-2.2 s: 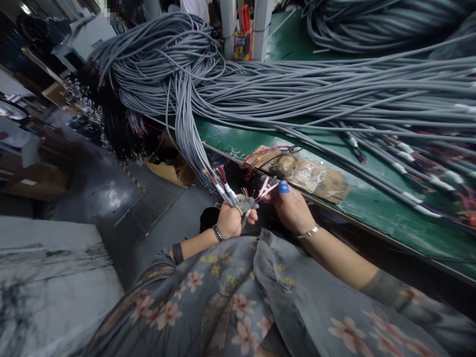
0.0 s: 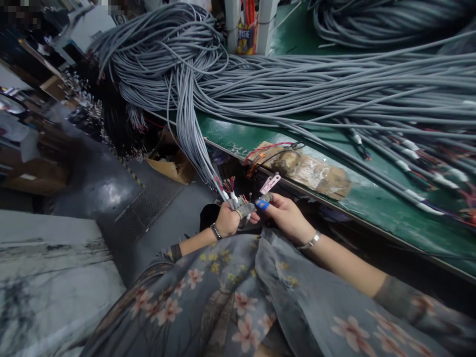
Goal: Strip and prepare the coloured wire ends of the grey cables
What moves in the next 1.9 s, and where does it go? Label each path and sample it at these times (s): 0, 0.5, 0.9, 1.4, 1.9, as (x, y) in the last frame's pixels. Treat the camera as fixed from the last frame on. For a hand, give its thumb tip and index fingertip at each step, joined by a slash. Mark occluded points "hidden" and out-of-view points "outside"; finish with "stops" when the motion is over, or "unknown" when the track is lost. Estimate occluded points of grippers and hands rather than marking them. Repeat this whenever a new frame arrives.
left hand: (255, 203)/(254, 216) (258, 206)/(254, 220) (257, 203)/(254, 218) (260, 198)/(257, 213) (267, 196)/(260, 210)
right hand: (254, 202)/(262, 207) (251, 202)/(254, 205) (253, 200)/(261, 205) (278, 173)/(266, 187) (274, 173)/(264, 185)

